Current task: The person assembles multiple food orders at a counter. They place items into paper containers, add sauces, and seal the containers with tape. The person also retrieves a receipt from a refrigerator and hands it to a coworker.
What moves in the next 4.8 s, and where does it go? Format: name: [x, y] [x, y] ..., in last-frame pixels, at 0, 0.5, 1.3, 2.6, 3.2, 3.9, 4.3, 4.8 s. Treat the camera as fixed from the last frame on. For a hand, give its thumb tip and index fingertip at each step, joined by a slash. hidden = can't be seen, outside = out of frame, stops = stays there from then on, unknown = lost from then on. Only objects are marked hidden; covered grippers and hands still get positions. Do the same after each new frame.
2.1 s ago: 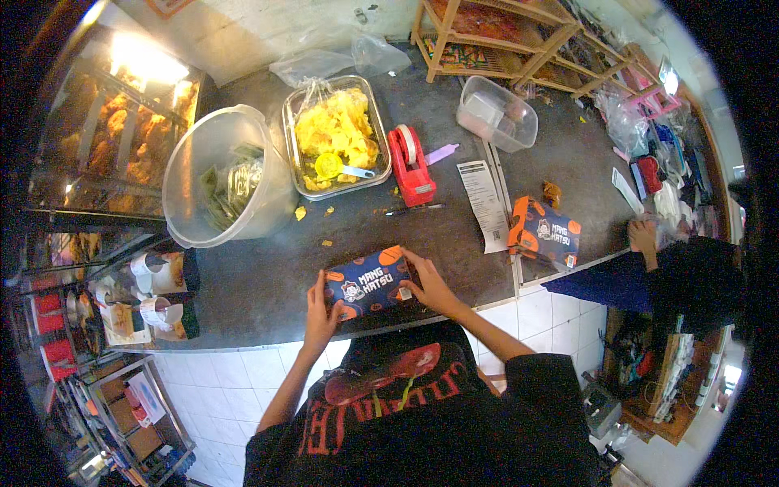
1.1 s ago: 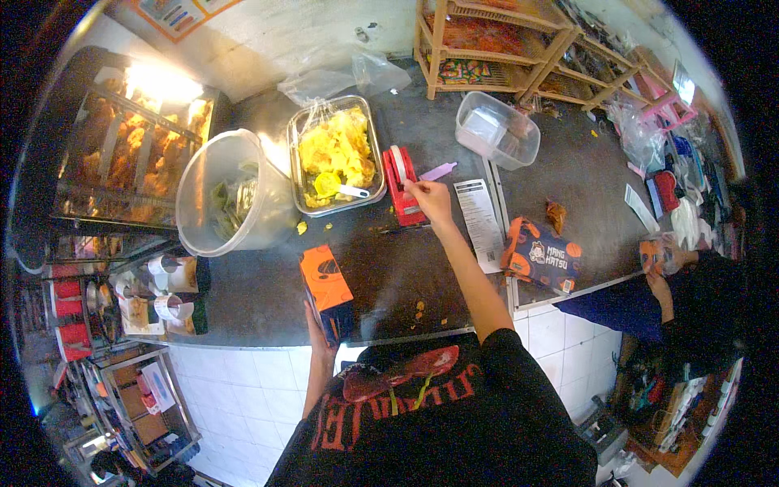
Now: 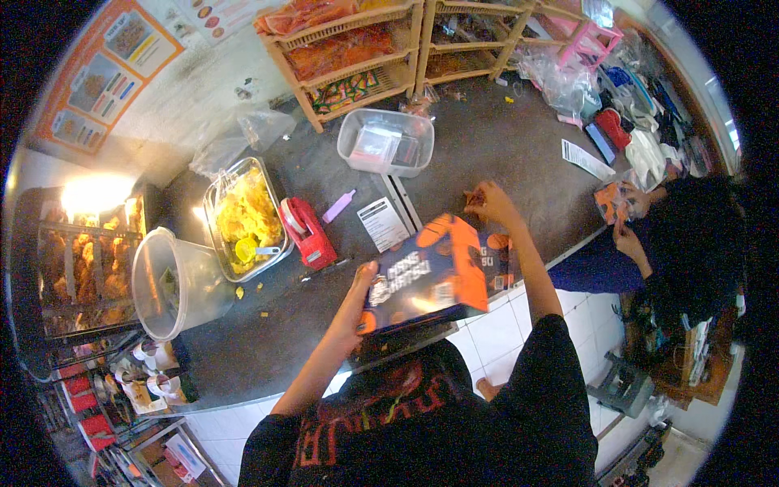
blue and orange food box: [424, 278] [477, 258] [477, 249] [473, 252] [521, 190] [493, 210] [499, 210] [554, 183]
blue and orange food box: [494, 258] [494, 258] [494, 258] [494, 258] [494, 258] [494, 258] [471, 221] [522, 172]
orange-brown sauce packet: [473, 200] [512, 202] [485, 244] [485, 244] [485, 244] [510, 194] [514, 200] [571, 189]
white paper receipt: [383, 224] [383, 224] [383, 224] [383, 224] [383, 224] [383, 224] [403, 227] [497, 203]
left hand: [372, 272]/[381, 272] [446, 239]/[431, 219] [312, 263]/[326, 261] [440, 252]/[435, 245] [405, 288]/[404, 281] [369, 279]/[371, 268] [411, 248]/[400, 226] [493, 235]/[488, 204]
right hand: [469, 202]/[478, 194] [520, 232]/[520, 224] [337, 296]/[342, 294] [529, 257]/[511, 256] [564, 194]/[559, 185] [503, 224]/[497, 170] [534, 239]/[498, 176] [568, 227]/[568, 154]

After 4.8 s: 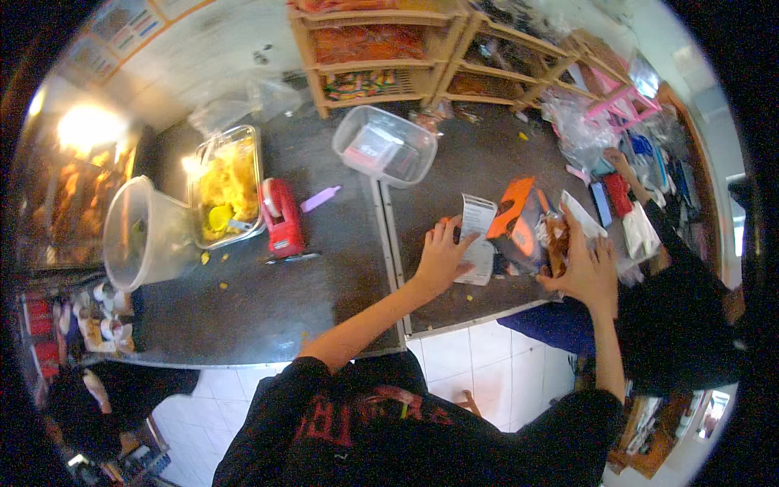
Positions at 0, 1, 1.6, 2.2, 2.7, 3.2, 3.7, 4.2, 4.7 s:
blue and orange food box: [542, 234] [472, 240] stops
blue and orange food box: [512, 213] [448, 243] stops
blue and orange food box: hidden [123, 292] [206, 307] [263, 299] stops
white paper receipt: hidden [103, 287] [161, 305] [137, 311] [138, 305] [196, 323] [231, 273] [249, 268] [227, 279]
yellow scoop with white handle: [223, 218] hidden hidden hidden hidden [223, 217] [234, 195] [240, 209] [238, 215]
left hand: [465, 266]/[469, 235] [144, 347]/[144, 345] [156, 314]/[160, 298] [140, 334]/[138, 301] [137, 319]/[139, 305] [193, 316]/[178, 285] [222, 268]/[220, 245] [238, 261]/[231, 243] [220, 281]/[214, 256]
right hand: [542, 280]/[564, 210] [125, 295]/[118, 287] [193, 302]/[186, 298] [188, 238]/[179, 220] [156, 247]/[159, 244] [240, 232]/[244, 223] [247, 197]/[246, 195] [248, 228]/[252, 226] [246, 208]/[249, 213]

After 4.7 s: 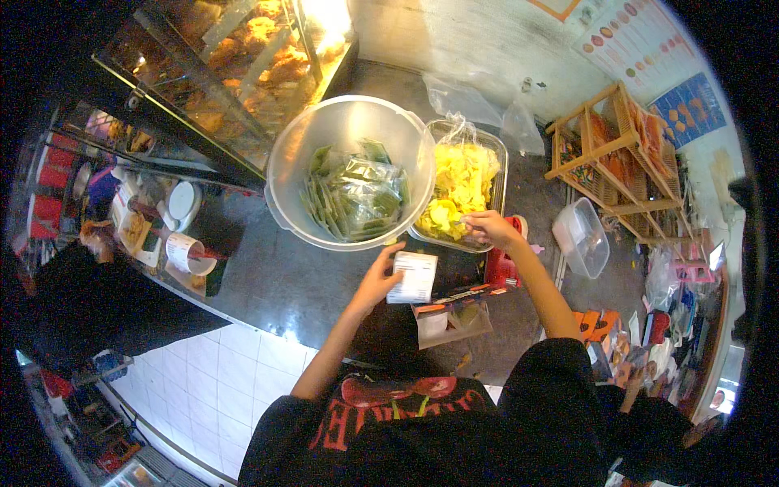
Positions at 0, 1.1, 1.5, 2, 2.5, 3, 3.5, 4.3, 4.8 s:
white paper receipt: [413, 278] [362, 309] [376, 328] [360, 322] [503, 270] [353, 316] [336, 306] [369, 333] [371, 328]
yellow scoop with white handle: [446, 217] [512, 252] [439, 196] stops
dark sauce packet: hidden hidden hidden [686, 188] [676, 214] [462, 316] stops
left hand: [404, 276]/[401, 244] [353, 309]/[359, 293] [364, 328]/[362, 310] [350, 325]/[334, 304] [492, 314]/[453, 248] [367, 334]/[331, 286] [349, 323]/[317, 283] [349, 349]/[365, 309] [355, 351]/[358, 305]
right hand: [465, 218]/[463, 224] [517, 293]/[516, 287] [623, 176]/[630, 170] [687, 184]/[689, 185] [685, 229]/[682, 223] [497, 318]/[502, 306] [331, 288]/[332, 285] [380, 328]/[374, 319] [363, 325]/[367, 320]

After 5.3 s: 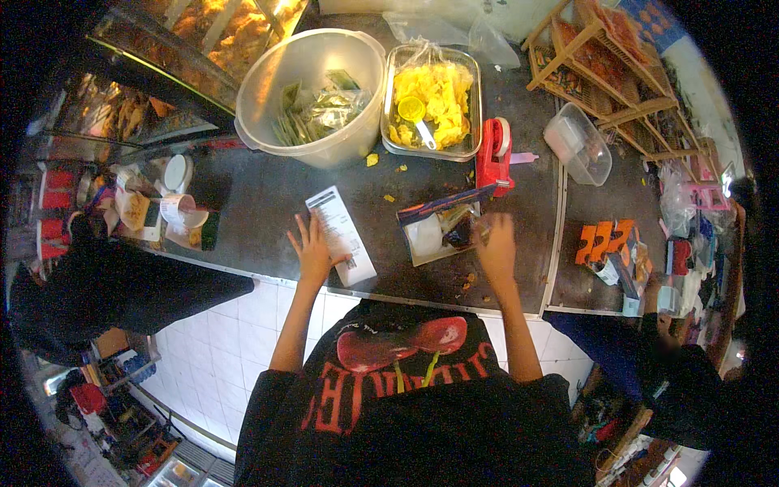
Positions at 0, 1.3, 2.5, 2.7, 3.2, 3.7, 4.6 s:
yellow scoop with white handle: [414, 112] [414, 112] [414, 112] [414, 112] [414, 112] [417, 110] [472, 236]
green seaweed packet: hidden [462, 219] [407, 240] [413, 258] [409, 239] [409, 235] [408, 243]
dark sauce packet: [463, 233] [518, 236] [529, 244] [522, 233] [507, 222] stops
left hand: [349, 259]/[316, 216] [463, 260]/[472, 233] [402, 235]/[400, 222] [410, 249]/[414, 237] [417, 247]/[404, 223] [422, 246]/[416, 225] [426, 260]/[409, 225]
right hand: [474, 234]/[478, 229] [537, 238]/[540, 243] [539, 249]/[544, 252] [543, 238]/[549, 237] [475, 149]/[477, 143] [429, 118]/[434, 117] [489, 265]/[481, 257]

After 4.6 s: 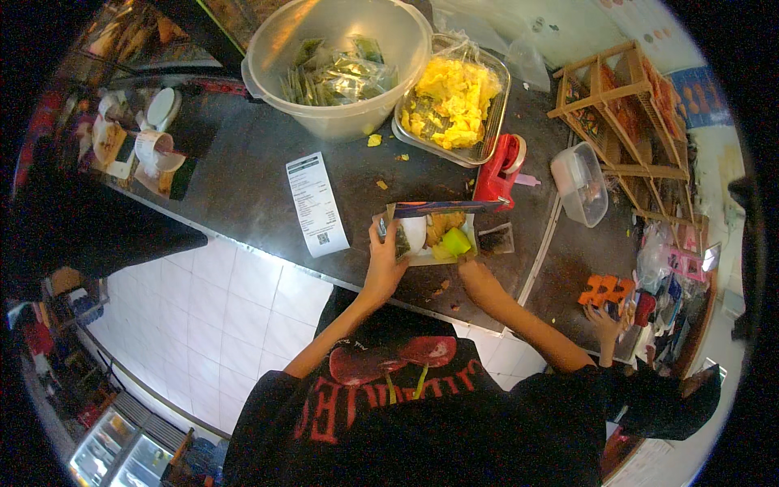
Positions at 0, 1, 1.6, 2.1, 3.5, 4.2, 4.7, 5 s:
blue and orange food box: [432, 233] [434, 223] [437, 230] [437, 230] [427, 244] [426, 246] [391, 220] [373, 219]
yellow scoop with white handle: [456, 243] [443, 241] [479, 107] [422, 106] stops
green seaweed packet: [392, 236] [383, 231] [419, 233] [431, 234] hidden hidden hidden hidden
left hand: [405, 257]/[397, 217] [398, 253]/[382, 209] [413, 255]/[425, 232] [364, 238]/[370, 226] [387, 216]/[392, 198] [380, 243]/[380, 217] [340, 200]/[355, 199] [324, 210]/[337, 206]
right hand: [466, 276]/[460, 266] [472, 248]/[467, 248] [493, 140]/[490, 128] [512, 228]/[519, 228] [466, 253]/[470, 240] [440, 267]/[460, 253] [459, 230]/[466, 218] [497, 180]/[492, 184]

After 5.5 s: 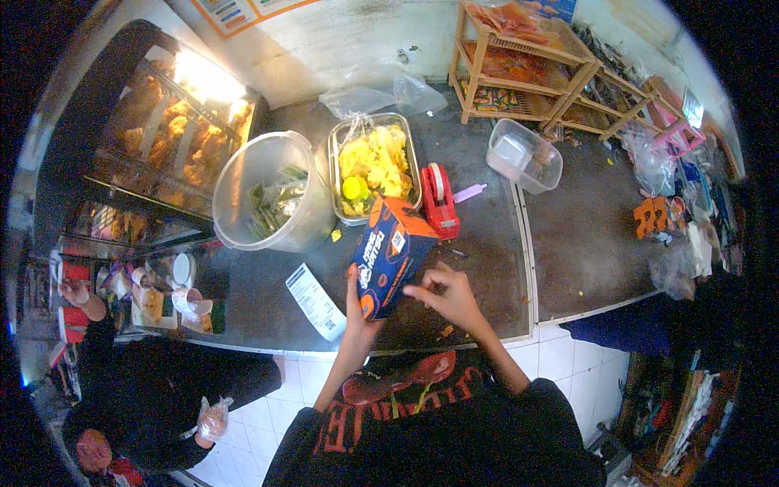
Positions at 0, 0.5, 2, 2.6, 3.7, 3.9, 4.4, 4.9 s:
blue and orange food box: [392, 256] [334, 333] [570, 259] stops
red food box: [200, 314] [200, 314] hidden [196, 305] [295, 292] [326, 297] [371, 286] [371, 286]
white paper receipt: [187, 301] [187, 301] hidden [187, 287] [153, 319] [171, 307] [210, 296] [189, 290]
left hand: [351, 271]/[378, 265] [307, 350]/[337, 347] [494, 289]/[493, 285] [199, 293]/[185, 290] [158, 315]/[174, 288] [172, 301]/[195, 271] [200, 276]/[217, 254] [181, 275]/[208, 250]
right hand: [412, 292]/[429, 292] [338, 303]/[346, 281] [511, 316]/[510, 313] [217, 291]/[214, 280] [310, 290]/[303, 270] [311, 304]/[304, 259] [266, 348]/[269, 345] [271, 322]/[268, 312]

